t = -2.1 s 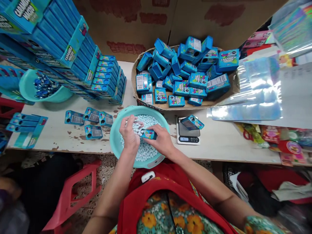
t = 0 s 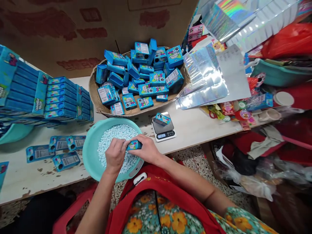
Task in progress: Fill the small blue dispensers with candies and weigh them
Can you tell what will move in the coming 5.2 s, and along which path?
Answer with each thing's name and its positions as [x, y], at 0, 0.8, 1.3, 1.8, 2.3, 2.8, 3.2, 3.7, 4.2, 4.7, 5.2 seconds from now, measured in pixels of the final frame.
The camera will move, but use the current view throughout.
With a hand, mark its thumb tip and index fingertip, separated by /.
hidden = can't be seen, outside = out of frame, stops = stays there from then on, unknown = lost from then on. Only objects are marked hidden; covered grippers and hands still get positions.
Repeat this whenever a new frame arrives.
small blue candy dispenser: [133, 145] [187, 126] stops
small blue candy dispenser: [162, 120] [162, 120] [159, 120] [123, 137] [129, 138] [157, 127] [164, 121] [163, 122] [163, 122] [163, 122] [136, 132]
left hand: [127, 142]/[126, 143] [130, 134]/[129, 134] [125, 134]/[126, 134] [103, 134]/[108, 136] [114, 131]/[115, 133] [113, 135]/[114, 138] [108, 132]/[112, 137] [117, 135]/[119, 137] [125, 139]/[127, 138] [133, 133]/[131, 136] [111, 125]/[124, 122]
right hand: [130, 151]/[131, 142] [187, 127]/[192, 123] [157, 124]/[161, 118] [116, 146]/[118, 138] [123, 145]/[124, 136] [157, 132]/[160, 124] [167, 126]/[171, 116] [181, 134]/[183, 131] [184, 141]/[184, 138] [172, 135]/[177, 126] [138, 139]/[139, 130]

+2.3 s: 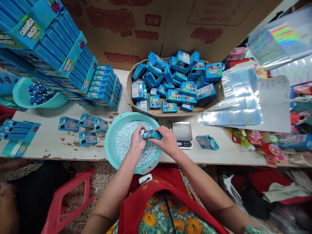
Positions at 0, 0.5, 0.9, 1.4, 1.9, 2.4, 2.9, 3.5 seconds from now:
small blue candy dispenser: [152, 135] [181, 133] [187, 129] [186, 130] [186, 130] [186, 130] [168, 131] [154, 133]
left hand: [141, 124]/[142, 127] [137, 127]/[138, 131] [133, 124]/[136, 129] [141, 129]/[142, 131] [147, 135]/[149, 135] [158, 132]/[155, 134] [148, 118]/[158, 119] [146, 129]/[148, 124]
right hand: [149, 140]/[152, 132] [184, 138]/[187, 131] [192, 135]/[197, 127] [206, 147]/[207, 145] [206, 155]/[206, 152] [194, 145]/[201, 138] [170, 138]/[172, 130] [153, 139]/[157, 131]

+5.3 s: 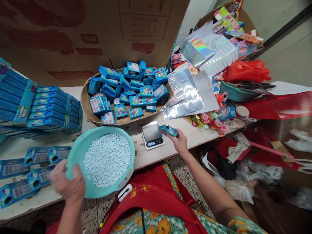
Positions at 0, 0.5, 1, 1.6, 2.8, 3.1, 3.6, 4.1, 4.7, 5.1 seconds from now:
small blue candy dispenser: [168, 131] [153, 130] [153, 130] [153, 129] [124, 142] [143, 134] [155, 130] stops
small blue candy dispenser: [136, 101] [136, 101] [136, 101] [136, 101] [136, 101] [136, 101] [136, 101] [136, 100] [155, 126] [180, 136]
left hand: [78, 166]/[66, 159] [123, 151]/[119, 147] [116, 150]/[113, 146] [116, 146]/[116, 145] [104, 139]/[104, 139] [105, 146]/[104, 145] [117, 120]/[116, 119] [136, 99]/[130, 97] [151, 127]/[146, 121] [123, 132]/[121, 131]
right hand: [168, 135]/[171, 129] [161, 134]/[165, 126] [177, 138]/[180, 135] [152, 133]/[155, 128] [123, 148]/[123, 141] [142, 140]/[144, 132] [157, 132]/[162, 124] [179, 134]/[180, 132] [166, 136]/[167, 129] [179, 138]/[184, 135]

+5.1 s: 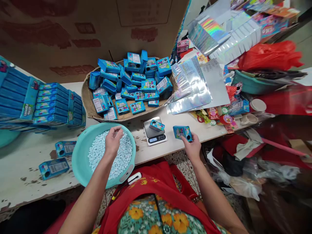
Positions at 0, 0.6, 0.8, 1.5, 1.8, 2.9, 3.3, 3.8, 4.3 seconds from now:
small blue candy dispenser: [157, 125] [157, 126] [145, 129] [123, 141] [142, 133] [155, 125] stops
left hand: [123, 129]/[122, 127] [119, 139]/[119, 138] [114, 137]/[120, 137] [113, 139]/[110, 135] [111, 144]/[109, 139] [97, 134]/[102, 141] [101, 133]/[105, 137] [112, 139]/[113, 137] [120, 138]/[120, 137]
right hand: [182, 136]/[188, 132] [155, 129]/[160, 124] [143, 134]/[146, 128] [119, 147]/[120, 140] [140, 140]/[144, 131] [174, 137]/[177, 133] [173, 137]/[175, 133] [169, 136]/[171, 133] [155, 129]/[161, 121]

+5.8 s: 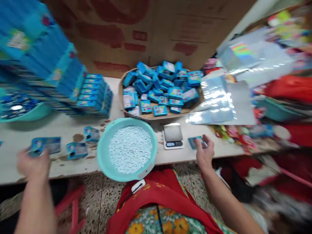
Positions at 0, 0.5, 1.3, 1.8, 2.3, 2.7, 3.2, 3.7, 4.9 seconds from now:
small blue candy dispenser: [46, 145] [58, 149] stops
small blue candy dispenser: [196, 142] [196, 142] [203, 141] [149, 146] [141, 145] [141, 146] [143, 145] [142, 144] [151, 140]
right hand: [197, 140]/[202, 135] [217, 147]/[222, 138] [202, 144]/[205, 138] [148, 152]/[150, 143] [138, 150]/[140, 142] [138, 150]/[140, 141] [139, 149]/[142, 140] [139, 149]/[141, 140] [151, 145]/[154, 136]

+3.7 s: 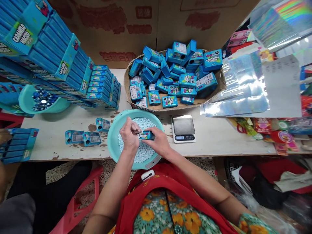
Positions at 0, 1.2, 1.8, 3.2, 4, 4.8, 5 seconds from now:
small blue candy dispenser: [146, 135] [155, 132] [144, 139] [145, 136] [166, 132] [188, 122] [188, 122]
right hand: [142, 140]/[145, 132] [154, 137]/[157, 127] [142, 143]/[143, 136] [142, 139]/[143, 132] [169, 137]/[171, 128] [211, 124]/[217, 117] [215, 120]/[222, 112]

